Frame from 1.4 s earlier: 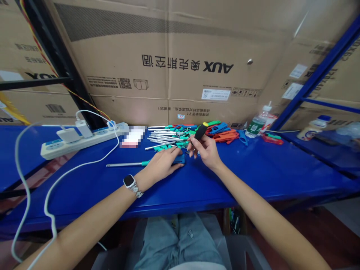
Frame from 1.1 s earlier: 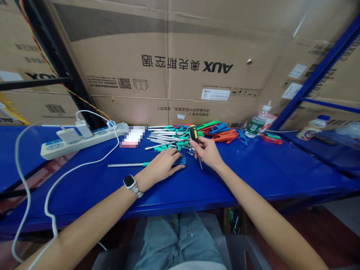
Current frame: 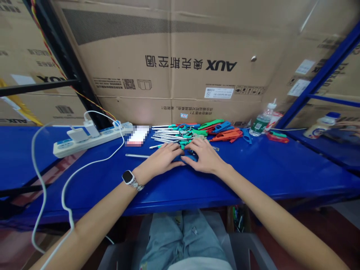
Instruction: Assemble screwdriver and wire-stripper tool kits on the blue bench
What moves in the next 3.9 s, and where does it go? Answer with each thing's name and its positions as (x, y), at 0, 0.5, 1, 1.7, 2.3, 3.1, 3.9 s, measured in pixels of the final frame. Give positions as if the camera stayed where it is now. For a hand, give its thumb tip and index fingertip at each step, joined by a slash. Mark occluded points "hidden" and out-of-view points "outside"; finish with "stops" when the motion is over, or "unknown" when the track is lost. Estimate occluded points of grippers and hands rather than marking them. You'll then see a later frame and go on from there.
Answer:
blue long-neck utility lighter: (166, 157) (174, 134) (179, 136) (184, 144) (190, 155) (200, 151) (182, 137)
left hand: (185, 163)/(184, 157) (173, 133)/(170, 140) (172, 117)/(178, 126) (180, 119)/(187, 127) (171, 107)/(175, 114) (182, 144)/(184, 142) (186, 145)/(180, 131)
right hand: (182, 157)/(185, 152) (191, 141)/(193, 150) (179, 149)/(184, 152) (174, 132)/(177, 136) (175, 134)/(177, 144) (191, 124)/(192, 134) (176, 127)/(173, 121)

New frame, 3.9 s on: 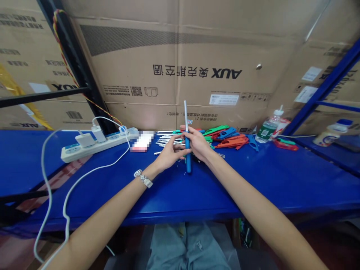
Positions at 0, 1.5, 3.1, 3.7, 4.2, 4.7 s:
blue long-neck utility lighter: (188, 143) (186, 143) (186, 130) (189, 138) stops
left hand: (192, 152)/(186, 137) (192, 154)/(189, 143) (192, 131)/(189, 131) (193, 133)/(186, 136) (187, 136)/(179, 134) (181, 136)/(183, 134)
right hand: (182, 133)/(179, 127) (185, 145)/(186, 150) (185, 127)/(190, 130) (184, 126)/(189, 131) (186, 132)/(186, 135) (185, 132)/(186, 135)

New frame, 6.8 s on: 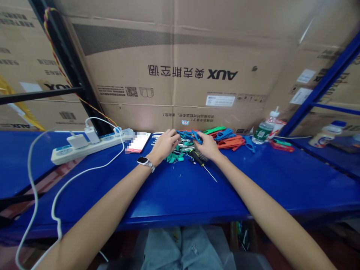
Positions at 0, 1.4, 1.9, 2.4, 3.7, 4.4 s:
blue long-neck utility lighter: (186, 136) (212, 124) (211, 126) (212, 127) hidden hidden
left hand: (180, 140)/(179, 143) (208, 124)/(209, 122) (203, 129)/(205, 128) (203, 130)/(206, 129) (174, 143)/(175, 145) (174, 134)/(172, 131)
right hand: (194, 140)/(192, 139) (211, 129)/(207, 127) (214, 128)/(211, 120) (220, 130)/(217, 127) (197, 136)/(193, 134) (214, 127)/(212, 125)

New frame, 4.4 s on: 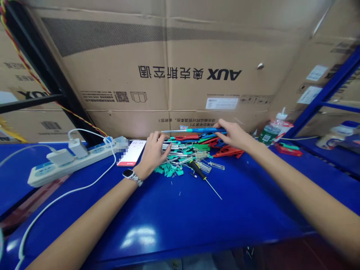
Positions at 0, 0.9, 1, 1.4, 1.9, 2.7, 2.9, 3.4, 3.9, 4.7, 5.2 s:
black and yellow screwdriver: (204, 178) hidden hidden hidden (202, 174) (204, 159) (193, 154) (199, 163) (197, 164) stops
blue long-neck utility lighter: (198, 130) (144, 173) (145, 173) (142, 179) (162, 194) (156, 194) (154, 195) (152, 197) stops
left hand: (171, 144)/(169, 140) (157, 175)/(156, 168) (156, 176)/(156, 171) (156, 182)/(154, 173) (176, 204)/(173, 192) (185, 192)/(189, 185) (182, 190)/(180, 188) (186, 197)/(183, 187) (177, 181)/(177, 180) (188, 200)/(184, 187) (187, 195)/(182, 187)
right hand: (216, 134)/(214, 132) (172, 188)/(181, 187) (171, 180)/(178, 181) (173, 174)/(185, 176) (193, 174)/(204, 174) (200, 151)/(202, 157) (188, 150)/(195, 150) (189, 162)/(195, 157) (187, 163)/(192, 160) (188, 164)/(193, 160) (186, 166)/(193, 162)

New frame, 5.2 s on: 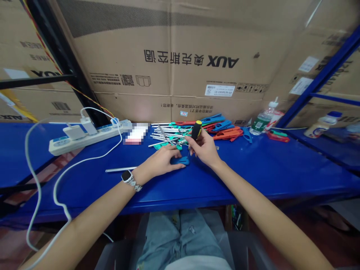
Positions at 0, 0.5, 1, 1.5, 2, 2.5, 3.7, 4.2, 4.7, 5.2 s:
left hand: (185, 166)/(181, 160) (186, 165)/(182, 159) (187, 131)/(190, 125) (200, 124)/(194, 124) (204, 128)/(195, 124) (203, 130)/(191, 129) (191, 125)/(195, 125) (196, 125)/(196, 126) (198, 128)/(191, 127) (199, 128)/(190, 124)
right hand: (185, 138)/(191, 137) (182, 144)/(192, 142) (186, 143)/(186, 144) (179, 141)/(193, 143) (181, 141)/(190, 143) (184, 139)/(191, 138) (183, 143)/(185, 145) (183, 143)/(185, 143) (181, 143)/(187, 140) (181, 141)/(189, 139)

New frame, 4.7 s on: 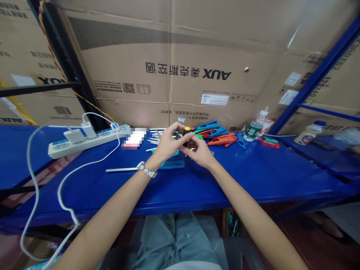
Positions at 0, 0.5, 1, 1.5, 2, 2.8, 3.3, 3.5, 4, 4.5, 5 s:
black and yellow screwdriver: (186, 141) (186, 140) (185, 139) (186, 139) (185, 138) (202, 137) (200, 153) (200, 153) hidden hidden hidden
blue long-neck utility lighter: (153, 167) (153, 167) (153, 167) (153, 167) (153, 167) (153, 167) (151, 168) (152, 167) (154, 164) (171, 169) (184, 177)
left hand: (193, 134)/(187, 133) (194, 134)/(186, 130) (193, 132)/(187, 129) (192, 130)/(186, 127) (192, 130)/(188, 128) (184, 154)/(183, 155) (184, 157)/(182, 160) (184, 157)/(182, 160) (185, 149)/(184, 151) (182, 131)/(182, 136) (176, 140)/(174, 146)
right hand: (177, 148)/(183, 145) (177, 146)/(185, 144) (176, 146)/(188, 147) (179, 144)/(189, 145) (179, 145)/(187, 147) (196, 135)/(200, 143) (197, 151)/(202, 156) (196, 150)/(202, 153) (182, 153)/(182, 153) (186, 131)/(182, 135) (172, 133)/(177, 139)

